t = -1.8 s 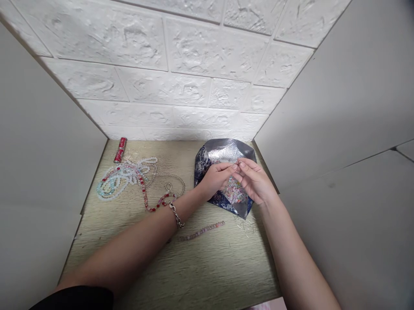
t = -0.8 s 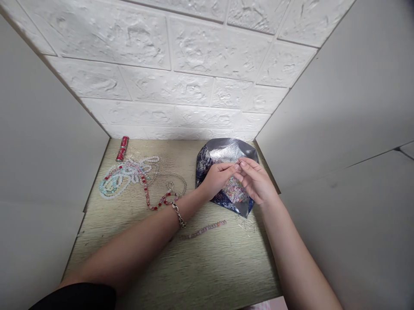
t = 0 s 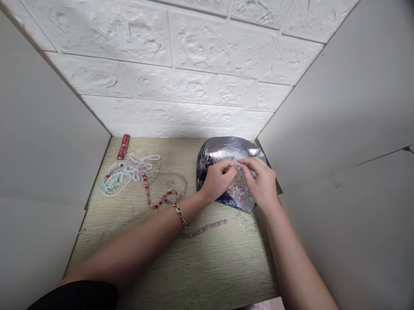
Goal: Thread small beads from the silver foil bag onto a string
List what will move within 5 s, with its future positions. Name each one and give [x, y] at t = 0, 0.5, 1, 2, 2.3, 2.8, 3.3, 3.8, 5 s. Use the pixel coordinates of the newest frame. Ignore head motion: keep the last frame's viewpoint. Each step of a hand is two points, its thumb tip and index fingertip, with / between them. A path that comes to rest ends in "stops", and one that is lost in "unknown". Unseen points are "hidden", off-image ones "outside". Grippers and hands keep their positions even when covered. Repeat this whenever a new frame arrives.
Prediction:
right hand: [243, 165]/[236, 164] [242, 166]/[235, 164] [241, 169]/[234, 168] [246, 170]/[242, 163] [239, 182]/[237, 188] [240, 177]/[236, 181] [246, 162]/[244, 163] stops

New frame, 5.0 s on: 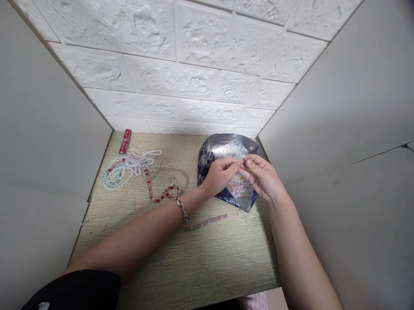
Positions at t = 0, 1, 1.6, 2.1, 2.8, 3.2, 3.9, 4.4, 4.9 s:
left hand: [240, 164]/[244, 170] [243, 166]/[248, 170] [243, 166]/[243, 177] [242, 166]/[237, 178] [242, 163]/[244, 169] [238, 159]/[240, 165] [237, 162]/[240, 167] stops
right hand: [246, 161]/[246, 159] [248, 159]/[246, 159] [247, 160]/[245, 159] [246, 160]/[243, 161] [251, 159]/[245, 162] [257, 173]/[250, 177] [262, 179]/[254, 177] [255, 175]/[252, 178] [256, 165]/[253, 172]

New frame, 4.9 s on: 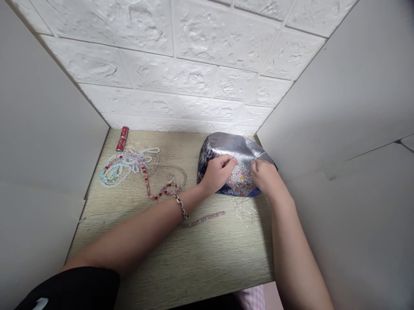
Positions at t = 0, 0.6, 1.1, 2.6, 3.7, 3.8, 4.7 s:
left hand: [235, 161]/[238, 167] [235, 161]/[239, 168] [238, 161]/[240, 168] [239, 164]/[233, 176] [240, 164]/[236, 174] stops
right hand: [254, 162]/[251, 169] [249, 171]/[246, 174] [248, 161]/[247, 162] [244, 161]/[244, 162] [244, 161]/[244, 163] stops

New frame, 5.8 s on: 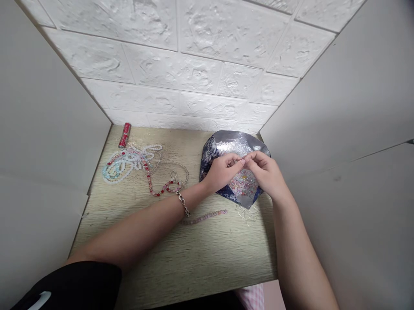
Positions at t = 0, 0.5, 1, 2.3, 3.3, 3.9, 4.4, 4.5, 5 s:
left hand: [245, 162]/[244, 166] [236, 162]/[235, 169] [240, 163]/[241, 165] [241, 164]/[241, 169] [244, 165]/[245, 170] [243, 166]/[241, 172] [244, 162]/[245, 169] stops
right hand: [246, 160]/[246, 164] [252, 153]/[249, 163] [246, 159]/[243, 155] [246, 160]/[244, 156] [246, 163]/[249, 158] [246, 165]/[247, 160] [247, 162]/[246, 159] [247, 160]/[246, 159] [247, 158]/[245, 162]

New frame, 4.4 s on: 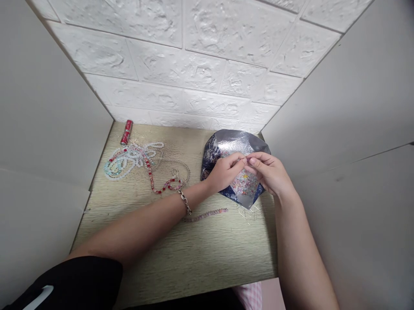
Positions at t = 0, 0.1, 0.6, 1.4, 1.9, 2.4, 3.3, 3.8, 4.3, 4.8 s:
thin clear string with small beads: [246, 159] [246, 159] [245, 158] [252, 162] [242, 156] [243, 155] [237, 155] [238, 157] [241, 159] [241, 160]
silver foil bag of beads: [235, 167] [235, 167] [235, 167] [235, 167] [235, 167] [244, 164] [250, 162] [241, 162] [239, 166] [239, 166]
left hand: [246, 161]/[247, 168] [246, 161]/[246, 168] [246, 159]/[246, 165] [250, 164]/[248, 172] [243, 156]/[241, 163] [245, 155]/[242, 163] [238, 157]/[233, 162] [240, 158]/[235, 164] [241, 160]/[236, 167] [241, 161]/[236, 167]
right hand: [249, 161]/[248, 158] [249, 159]/[248, 158] [249, 157]/[247, 161] [255, 153]/[253, 161] [251, 171]/[244, 173] [248, 168]/[244, 171] [262, 152]/[264, 164] [260, 173]/[254, 176] [261, 176]/[251, 178] [255, 177]/[251, 182]

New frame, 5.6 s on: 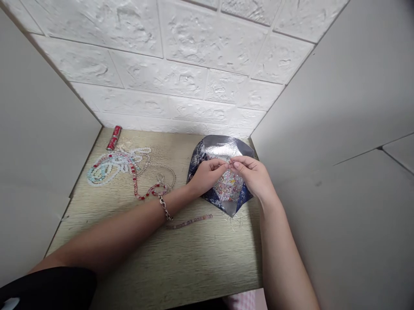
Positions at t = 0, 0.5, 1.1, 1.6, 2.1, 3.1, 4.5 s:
left hand: [230, 166]/[231, 172] [229, 166]/[231, 170] [226, 167]/[222, 176] [225, 168]/[218, 177] [227, 168]/[222, 177] [235, 172]/[234, 169] [228, 167]/[228, 172]
right hand: [233, 163]/[230, 160] [234, 164]/[233, 161] [230, 166]/[228, 163] [229, 168]/[226, 164] [228, 169]/[225, 166] [234, 171]/[234, 173] [225, 185]/[219, 189]

